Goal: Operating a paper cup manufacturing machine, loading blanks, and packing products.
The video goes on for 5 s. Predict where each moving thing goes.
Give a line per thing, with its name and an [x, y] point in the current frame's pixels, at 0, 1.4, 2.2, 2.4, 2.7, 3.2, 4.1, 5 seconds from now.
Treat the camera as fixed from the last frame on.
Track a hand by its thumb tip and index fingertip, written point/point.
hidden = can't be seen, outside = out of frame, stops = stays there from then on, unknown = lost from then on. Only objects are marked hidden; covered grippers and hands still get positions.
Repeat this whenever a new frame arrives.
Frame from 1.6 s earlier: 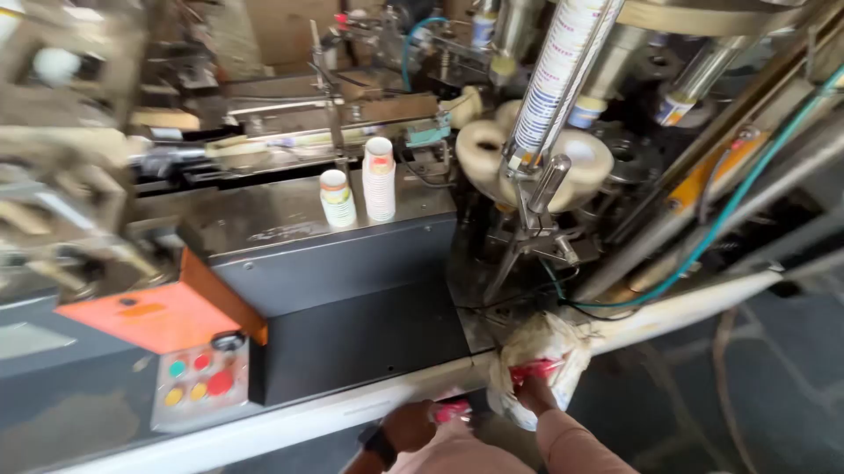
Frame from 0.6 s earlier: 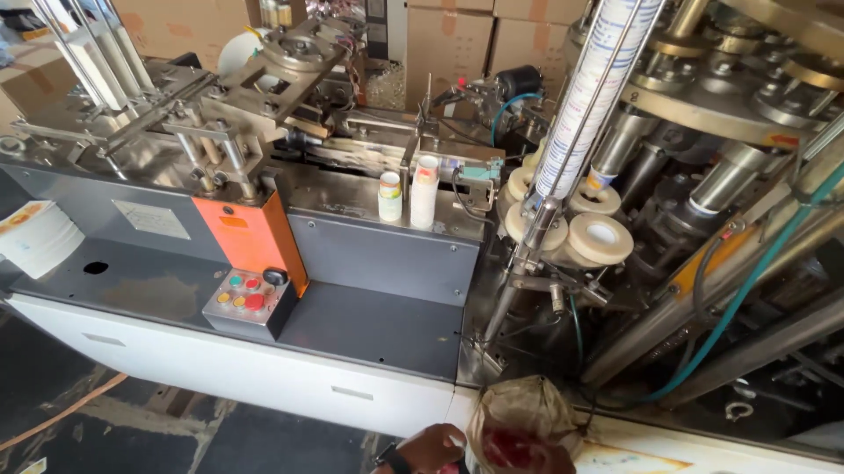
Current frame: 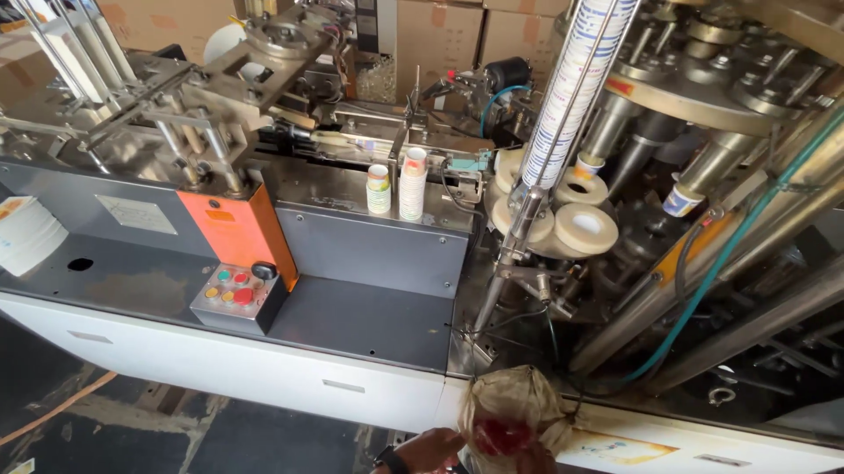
clear plastic sleeve with red print: [455, 467] [279, 413] [250, 374] [265, 367] [232, 363] [196, 430] [203, 403] hidden
left hand: [463, 435]/[458, 452] [145, 441]/[160, 436] [205, 465]/[213, 456] [168, 460]/[175, 453] [120, 430]/[139, 453] [209, 403]/[204, 411] [205, 377]/[214, 374] unknown
right hand: [517, 448]/[518, 439] [482, 392]/[482, 392] [319, 281]/[308, 282] [359, 251]/[343, 260] [307, 273]/[292, 292] [199, 417]/[206, 406] [188, 435]/[186, 404] [306, 304]/[303, 291]

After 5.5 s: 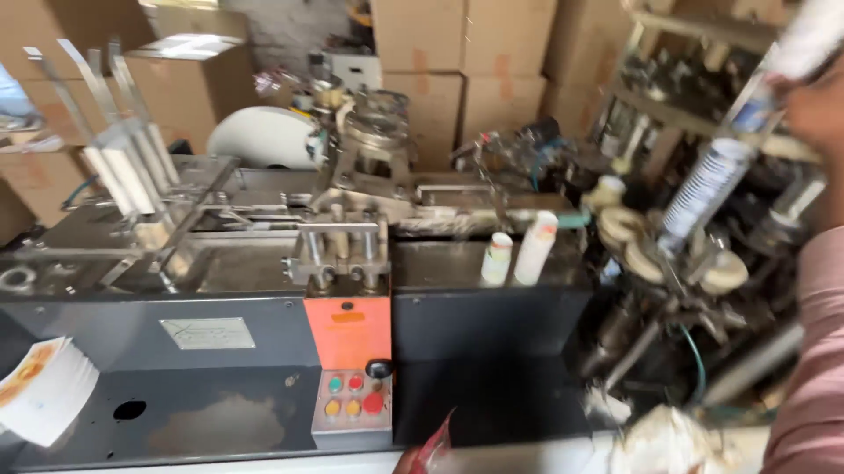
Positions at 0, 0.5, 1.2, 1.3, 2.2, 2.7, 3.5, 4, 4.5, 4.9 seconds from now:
clear plastic sleeve with red print: hidden [376, 471] outside outside outside outside outside outside outside outside
long stack of blue-printed paper cups: [791, 53] [586, 112] [427, 414] [425, 401] outside outside outside outside outside outside
short stack of blue-printed paper cups: [699, 198] [699, 198] [699, 198] [699, 198] [699, 198] [699, 181] [354, 286] outside hidden hidden
right hand: [737, 88]/[834, 13] [554, 174]/[607, 92] [408, 446]/[389, 397] [412, 427]/[398, 381] [667, 222]/[766, 180] [670, 225]/[686, 222] [323, 375]/[329, 354] outside outside outside

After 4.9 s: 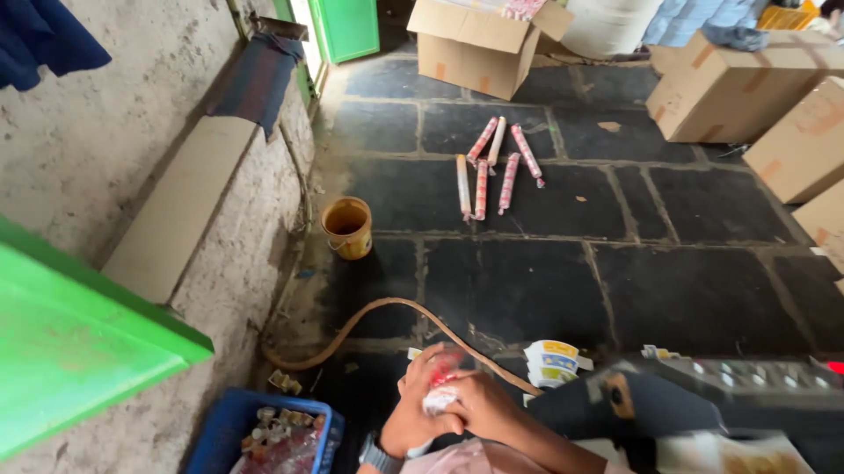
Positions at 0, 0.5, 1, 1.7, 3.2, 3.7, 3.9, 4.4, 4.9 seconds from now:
clear plastic sleeve with red print: [442, 392] [434, 259] [454, 165] [430, 58] [465, 53] [473, 37] [473, 37] hidden hidden
long stack of blue-printed paper cups: [440, 402] [413, 268] [456, 163] [430, 60] [466, 54] [473, 37] [473, 37] hidden hidden
blue and maroon striped cloth: [257, 82] [257, 82] [257, 82] [257, 82] [257, 82] [257, 82] [257, 82] [257, 82] [238, 75]
left hand: [459, 415]/[453, 370] [444, 286]/[433, 251] [447, 188]/[446, 187] [433, 54]/[431, 51] [465, 41]/[463, 45] [409, 81]/[409, 86] [372, 88]/[371, 94] [229, 95]/[221, 103] [175, 110]/[171, 116]
right hand: [447, 411]/[435, 393] [448, 252]/[440, 258] [460, 179]/[458, 186] [434, 64]/[439, 61] [464, 65]/[460, 75] unknown

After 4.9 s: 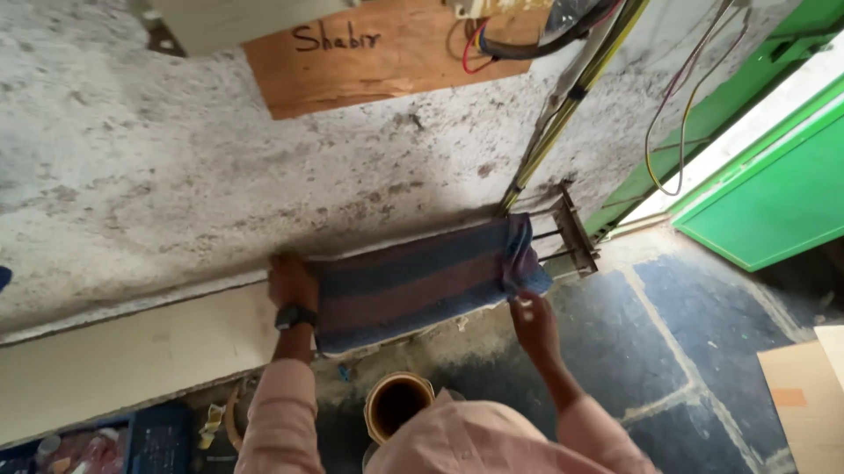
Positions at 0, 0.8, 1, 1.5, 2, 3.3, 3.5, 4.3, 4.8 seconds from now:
blue and maroon striped cloth: [425, 283] [422, 261] [430, 260] [431, 265] [433, 265] [440, 277] [440, 277] hidden hidden
thick stack of paper cup blanks: hidden [526, 215] [530, 227] [532, 225] [533, 228] [560, 241] [478, 317] outside outside
left hand: [307, 259]/[298, 259] [352, 264]/[335, 254] [352, 264]/[336, 253] [354, 271]/[340, 259] [355, 271]/[341, 259] [384, 290]/[347, 279] [443, 327]/[422, 305] outside outside
right hand: [513, 302]/[522, 292] [503, 240]/[509, 234] [539, 232]/[551, 211] [526, 233]/[541, 215] [527, 242]/[543, 218] [562, 255]/[562, 221] [493, 329]/[475, 267] outside outside

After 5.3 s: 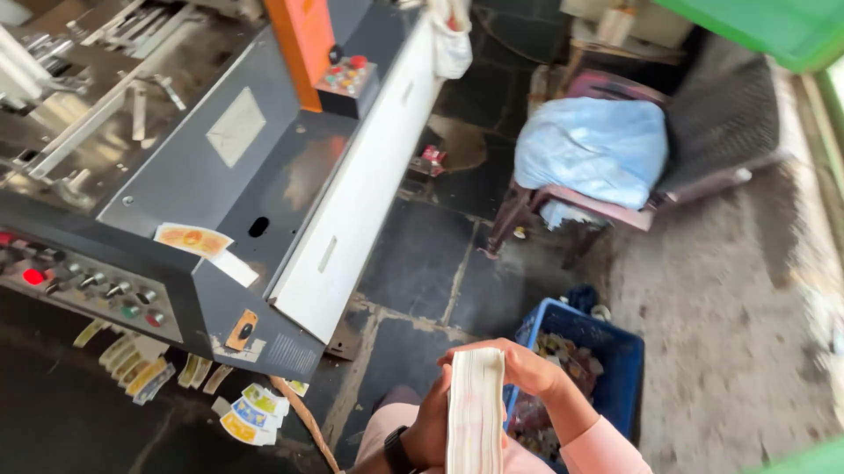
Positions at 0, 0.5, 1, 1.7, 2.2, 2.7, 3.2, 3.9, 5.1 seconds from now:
thick stack of paper cup blanks: [475, 408] [324, 229] [295, 166] [311, 159] [303, 148] [313, 182] [302, 160] [308, 162] [302, 145]
left hand: [437, 367]/[498, 392] [301, 224]/[325, 222] [298, 165]/[246, 165] [323, 173]/[290, 169] [319, 160]/[281, 154] [323, 201]/[289, 187] [327, 171]/[299, 173] [322, 185]/[288, 176] [321, 148]/[291, 152]
right hand: [513, 353]/[449, 359] [376, 207]/[351, 210] [321, 176]/[289, 154] [324, 153]/[284, 144] [317, 151]/[280, 138] [326, 178]/[295, 166] [313, 152]/[275, 137] [322, 156]/[285, 139] [316, 148]/[273, 133]

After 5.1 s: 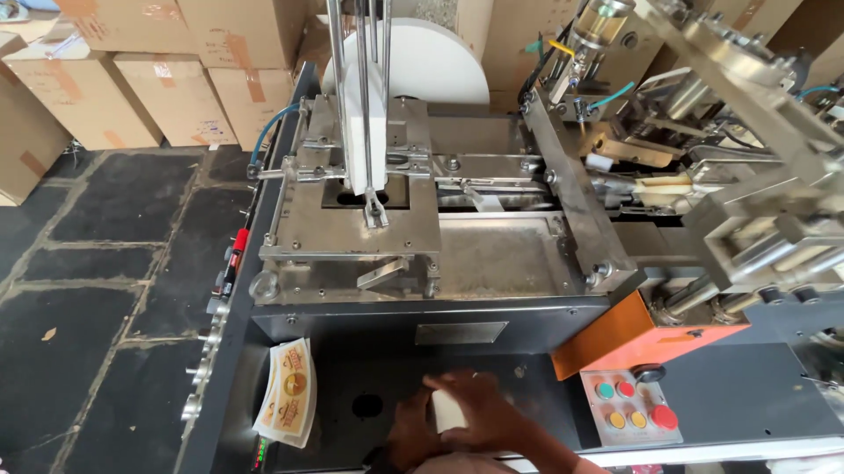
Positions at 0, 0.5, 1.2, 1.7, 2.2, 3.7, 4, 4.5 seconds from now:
thick stack of paper cup blanks: [448, 409] [436, 413] [415, 404] [422, 405] [442, 392] [425, 384] [413, 381] [416, 375]
thin stack of white paper cup blanks: hidden hidden hidden hidden [471, 348] [497, 371] stops
left hand: [460, 433]/[443, 390] [415, 432]/[412, 386] [396, 403]/[386, 379] [417, 422]/[411, 380] [456, 370]/[458, 329] [427, 393]/[416, 360] [415, 423]/[408, 377] [417, 414]/[414, 374]
right hand: [448, 439]/[438, 374] [455, 435]/[448, 389] [432, 405]/[441, 361] [436, 415]/[423, 401] [492, 369]/[478, 327] [468, 390]/[485, 359] [424, 417]/[414, 402] [436, 419]/[426, 393]

